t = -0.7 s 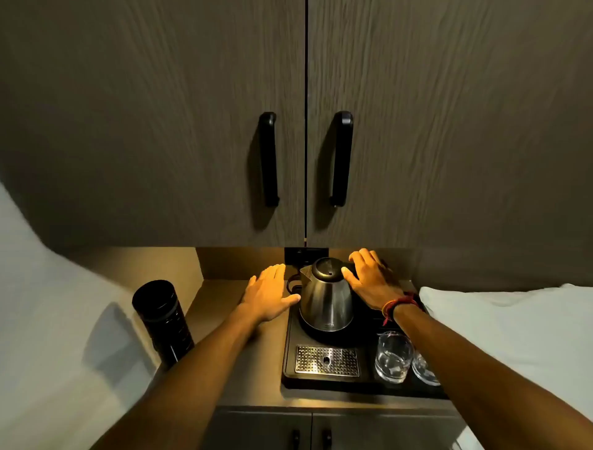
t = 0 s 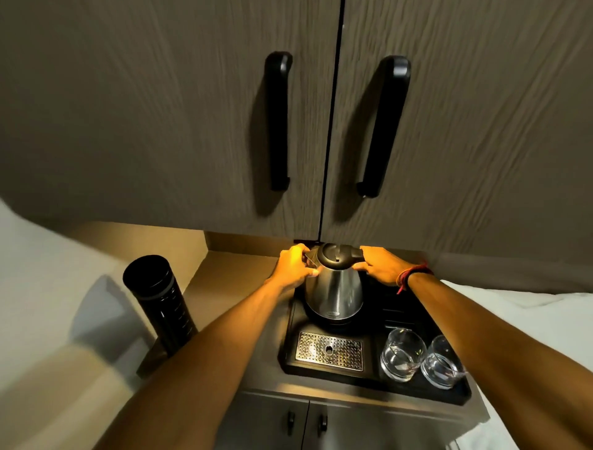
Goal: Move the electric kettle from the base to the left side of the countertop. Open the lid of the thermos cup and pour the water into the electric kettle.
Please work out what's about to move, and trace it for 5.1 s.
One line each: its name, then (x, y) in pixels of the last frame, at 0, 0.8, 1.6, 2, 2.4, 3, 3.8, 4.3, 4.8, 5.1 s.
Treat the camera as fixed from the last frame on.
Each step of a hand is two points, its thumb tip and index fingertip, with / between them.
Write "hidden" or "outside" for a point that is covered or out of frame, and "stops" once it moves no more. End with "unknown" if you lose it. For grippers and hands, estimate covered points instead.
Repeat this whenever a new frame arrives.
stainless steel electric kettle: (334, 284) (242, 293) (240, 303) stops
black thermos cup: (164, 308) (164, 308) (164, 308) (164, 308) (164, 308) (164, 308) (167, 318) (171, 323) (171, 307) (166, 304)
round black thermos lid: (148, 276) (148, 276) (148, 276) (148, 276) (151, 268) (235, 341) (234, 359) stops
left hand: (317, 275)/(309, 260) (208, 289)/(212, 277) (240, 300)/(215, 276) (235, 277)/(215, 240) (164, 295)/(160, 262) (242, 361)/(225, 336) (192, 300)/(131, 284) (194, 310)/(167, 295) (211, 308)/(185, 278) (205, 306)/(186, 275)
right hand: (351, 265)/(356, 263) (256, 275)/(265, 264) (228, 271)/(250, 270) (263, 268)/(265, 260) (264, 260)/(271, 242) (262, 259)/(273, 243) (263, 260)/(271, 242) (267, 269)/(268, 244) (263, 259)/(272, 240) (263, 258)/(272, 240)

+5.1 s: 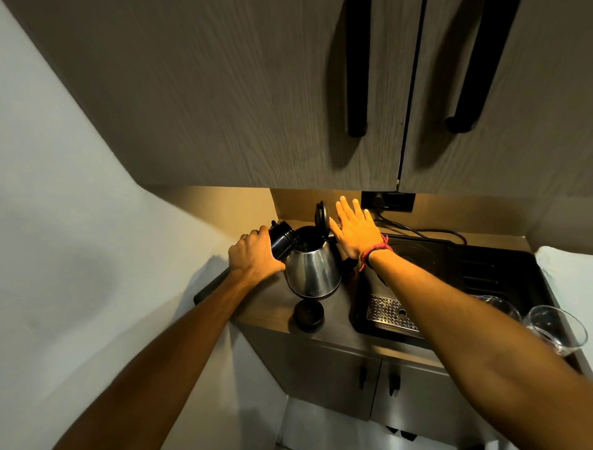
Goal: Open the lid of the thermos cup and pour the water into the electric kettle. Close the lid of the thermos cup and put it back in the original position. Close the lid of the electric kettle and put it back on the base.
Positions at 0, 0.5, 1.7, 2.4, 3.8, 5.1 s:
black thermos cup: (248, 263) (247, 259) (261, 272) (255, 274) (251, 263) (251, 263)
round black thermos lid: (309, 315) (309, 315) (309, 315) (309, 315) (241, 231) (238, 234)
left hand: (282, 265)/(263, 237) (278, 262)/(263, 232) (281, 260)/(257, 240) (261, 242)/(244, 228) (244, 252)/(246, 218) (322, 258)/(289, 228)
right hand: (333, 221)/(341, 204) (333, 221)/(341, 203) (333, 222)/(337, 206) (335, 224)/(335, 207) (334, 227)/(338, 210) (334, 248)/(339, 237)

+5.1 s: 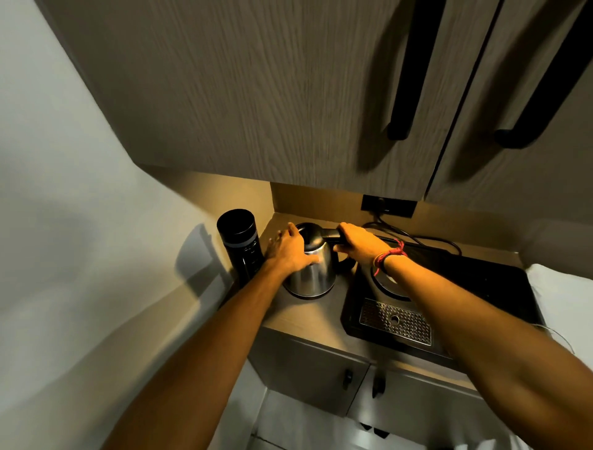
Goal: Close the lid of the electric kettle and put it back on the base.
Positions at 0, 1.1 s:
stainless steel electric kettle: (311, 263) (417, 257)
left hand: (320, 258)/(288, 224) (443, 254)/(404, 229)
right hand: (333, 248)/(338, 238) (458, 246)/(463, 237)

